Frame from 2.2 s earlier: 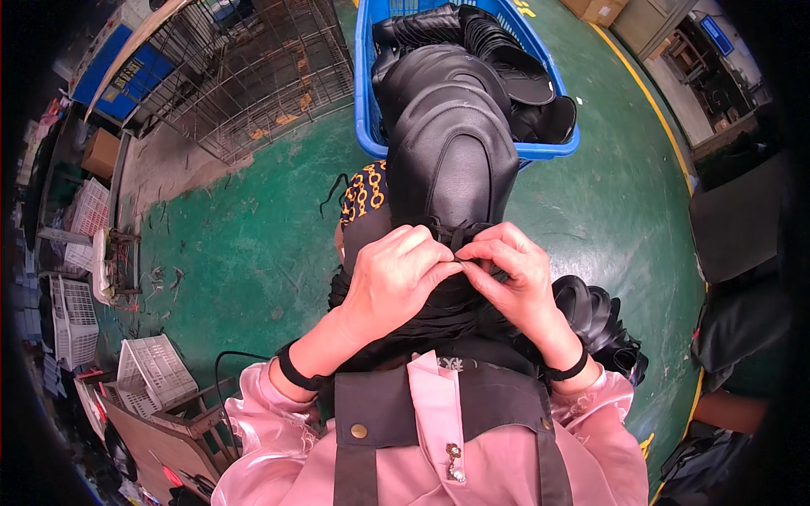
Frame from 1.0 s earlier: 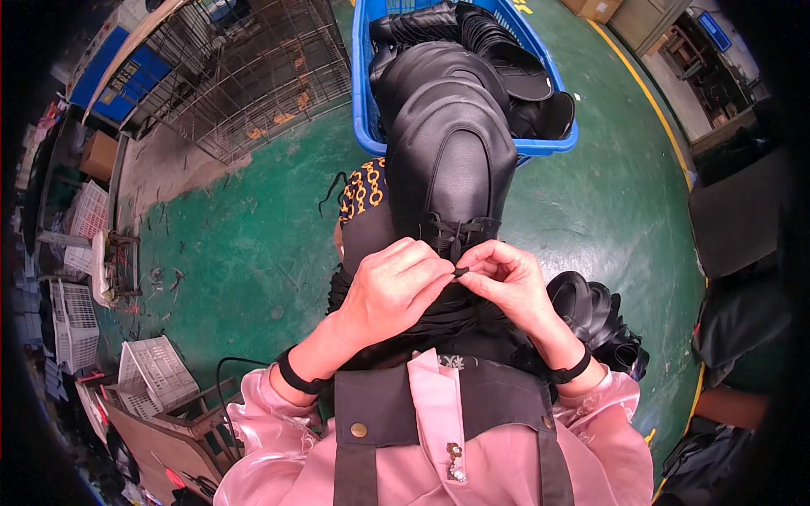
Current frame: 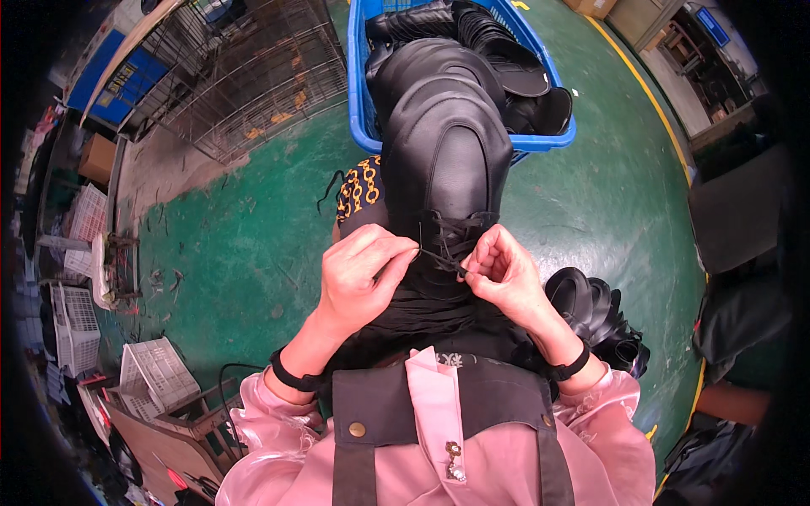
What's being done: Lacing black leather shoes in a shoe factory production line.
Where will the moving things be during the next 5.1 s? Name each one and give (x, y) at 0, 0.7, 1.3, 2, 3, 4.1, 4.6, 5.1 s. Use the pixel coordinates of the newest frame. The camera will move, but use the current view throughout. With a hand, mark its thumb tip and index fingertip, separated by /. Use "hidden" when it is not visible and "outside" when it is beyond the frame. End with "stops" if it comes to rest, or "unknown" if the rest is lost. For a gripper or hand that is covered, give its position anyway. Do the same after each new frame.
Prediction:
black leather shoe upper: (452, 196) (452, 196) (447, 202) (465, 212) (537, 214) stops
black leather shoe upper: hidden hidden hidden (430, 72) (418, 133) (447, 184) (418, 175) (431, 172)
stack of black shoe uppers: (438, 80) (438, 80) (438, 80) (424, 62) (416, 84) (419, 108) (408, 103) (415, 103)
black shoelace: (449, 250) (455, 247) (481, 241) (515, 237) hidden hidden hidden hidden
left hand: (408, 254)/(410, 246) (424, 270)/(442, 232) (421, 269)/(447, 235) (407, 186)/(403, 146) (357, 139)/(358, 138) (396, 187)/(380, 197) (369, 187)/(365, 183) (400, 303)/(405, 294)
right hand: (466, 278)/(480, 257) (459, 271)/(466, 256) (505, 268)/(507, 244) (540, 258)/(549, 249) (570, 207)/(575, 195) (498, 155)/(491, 146) (415, 168)/(406, 131) (451, 182)/(445, 155)

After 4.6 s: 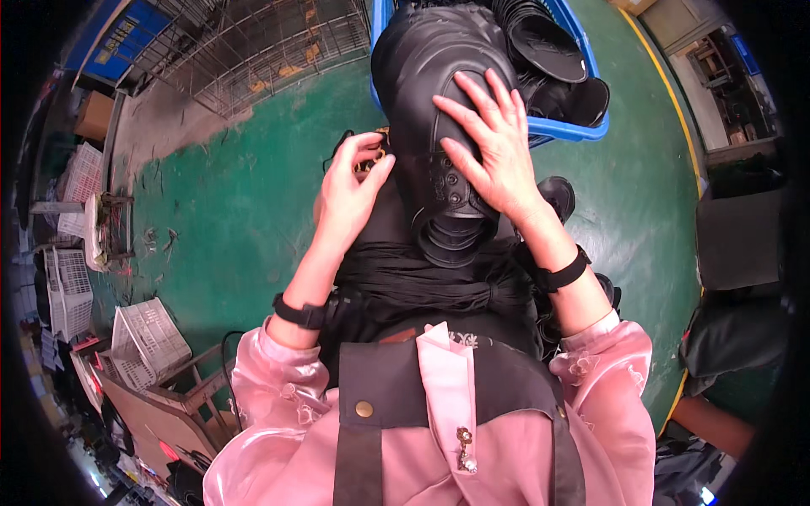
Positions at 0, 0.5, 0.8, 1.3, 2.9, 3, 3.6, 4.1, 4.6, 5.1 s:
black leather shoe upper: (445, 152) (464, 153) (476, 152) (476, 152) (460, 149) (461, 148) (452, 151) (456, 144) stops
stack of black shoe uppers: (437, 70) (447, 72) (452, 53) stops
black shoelace: hidden hidden (424, 278) (355, 226) (469, 179) (470, 178) (441, 193) (495, 186) (496, 192) (498, 193)
left hand: (389, 159)/(384, 154) (414, 291)/(421, 282) (385, 270)/(395, 261) (255, 187)/(258, 171) (457, 181)/(457, 170) (456, 184)/(457, 173) (422, 110)/(431, 103) (471, 177)/(475, 173) (482, 188)/(484, 183) (477, 210)/(489, 188)
right hand: (445, 146)/(441, 103) (490, 170)/(489, 140) (456, 302)/(439, 300) (474, 292)/(454, 281) (474, 180)/(486, 172) (474, 182)/(486, 174) (451, 219)/(465, 179) (504, 221)/(514, 213) (514, 217)/(510, 209) (505, 192)/(508, 187)

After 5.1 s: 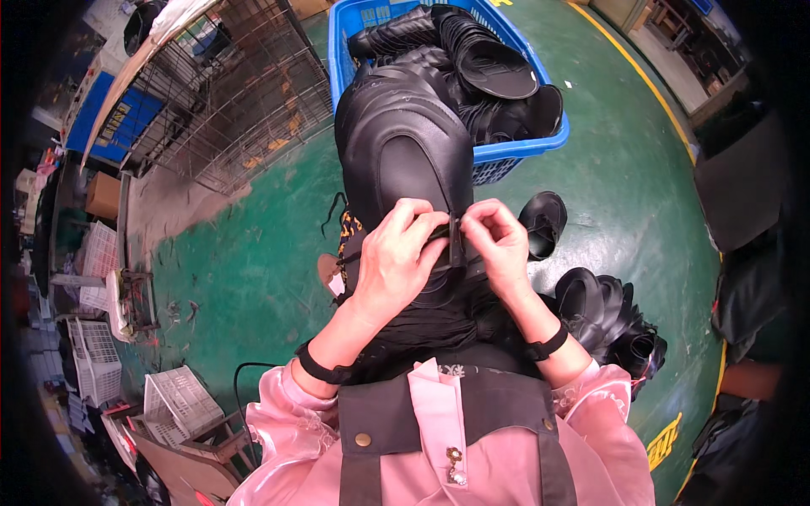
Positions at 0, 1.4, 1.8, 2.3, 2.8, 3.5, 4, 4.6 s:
black shoelace: (454, 224) (391, 235) (384, 244) (358, 244) (419, 228) (452, 243) (471, 245) (389, 230)
left hand: (437, 244)/(441, 222) (383, 246)/(379, 226) (364, 244)/(363, 241) (238, 237)/(232, 219) (436, 257)/(435, 249) (416, 265)/(416, 242) (380, 256)/(374, 232) (286, 225)/(295, 203)
right hand: (463, 221)/(465, 216) (410, 246)/(405, 228) (415, 256)/(405, 229) (450, 236)/(462, 237) (448, 232)/(455, 236) (499, 238)/(504, 236) (565, 228)/(562, 230) (457, 274)/(474, 240)

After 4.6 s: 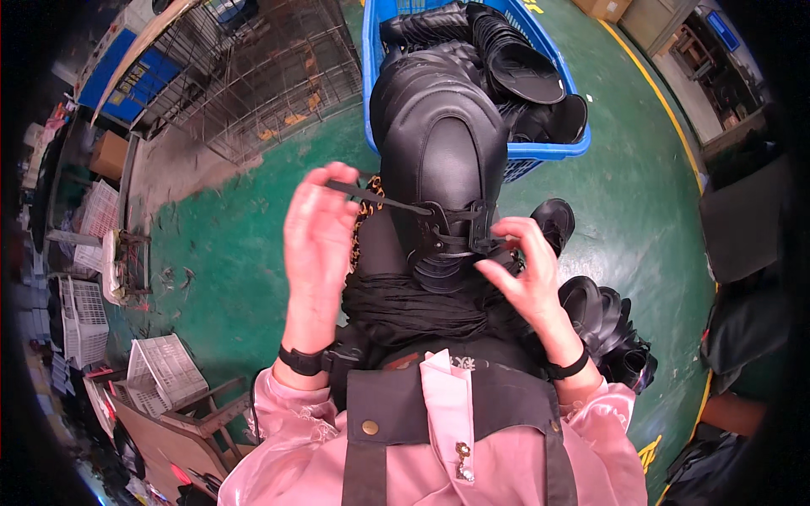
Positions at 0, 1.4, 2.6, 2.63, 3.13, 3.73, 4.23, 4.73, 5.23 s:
black leather shoe upper: (447, 186) (449, 182) (454, 183) (454, 183) (445, 197) (444, 197) (453, 200) (461, 189) (467, 187)
black shoelace: (418, 210) (476, 223) (441, 226) (441, 227) (433, 234) (431, 234) (441, 244) (441, 280) (470, 247)
left hand: (312, 191)/(324, 171) (465, 238)/(470, 228) (428, 238)/(428, 233) (426, 239)/(426, 234) (326, 216)/(331, 213) (262, 221)/(271, 213) (356, 250)/(361, 239) (432, 235)/(442, 226) (458, 238)/(473, 216)
right hand: (478, 264)/(499, 232) (483, 236)/(484, 231) (448, 245)/(458, 236) (448, 247)/(458, 237) (474, 267)/(489, 246) (512, 256)/(516, 253) (506, 268)/(498, 264) (452, 285)/(440, 271) (478, 234)/(469, 220)

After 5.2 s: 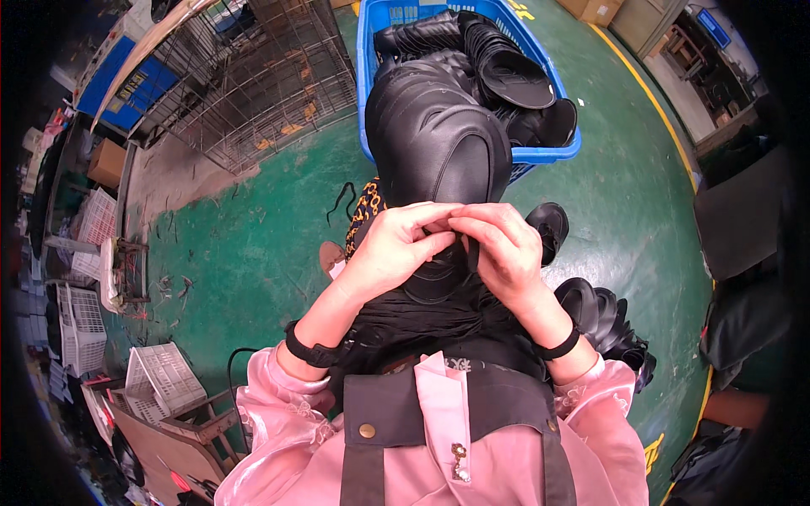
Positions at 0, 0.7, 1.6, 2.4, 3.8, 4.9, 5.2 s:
black leather shoe upper: (458, 190) (455, 203) (455, 192) (457, 196) (554, 241) (546, 234) (546, 234)
black shoelace: (462, 247) (459, 250) (466, 231) (464, 246) hidden hidden hidden
left hand: (450, 239)/(464, 217) (433, 259)/(430, 267) (451, 261)/(476, 216) (441, 267)/(444, 259) (357, 223)/(364, 212) (352, 240)/(357, 236) (360, 250)/(365, 243)
right hand: (469, 235)/(460, 220) (502, 264)/(493, 262) (470, 246)/(472, 238) (476, 256)/(484, 253) (566, 270)/(575, 259) (496, 270)/(513, 261) (510, 266)/(510, 268)

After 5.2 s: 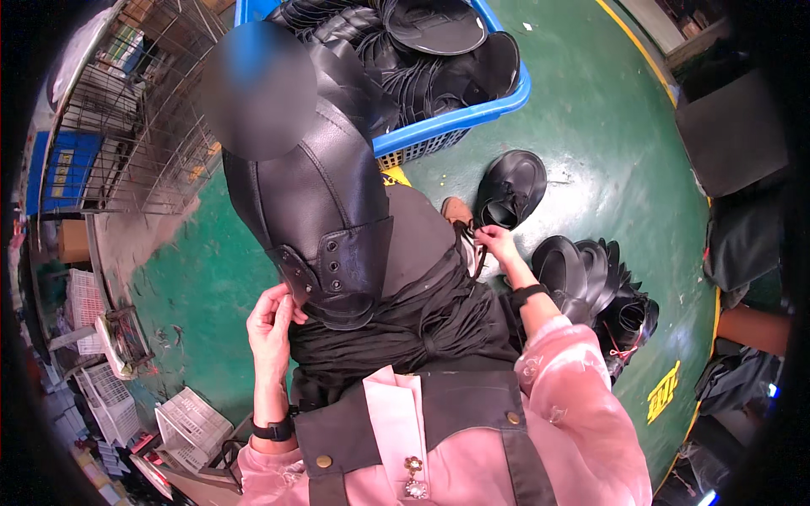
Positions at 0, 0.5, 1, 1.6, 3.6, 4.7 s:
black shoelace: (477, 247) (503, 331) (268, 401) (248, 391) (304, 403) (321, 383)
left hand: (287, 296)/(291, 284) (332, 342)/(358, 321) (227, 343)/(248, 342) (221, 368)/(216, 358) (321, 418)/(320, 405) (342, 360)/(333, 348)
right hand: (476, 234)/(477, 235) (475, 384)/(476, 378) (356, 429)/(340, 414) (353, 411)/(358, 386) (337, 384)/(318, 382) (346, 356)/(335, 349)

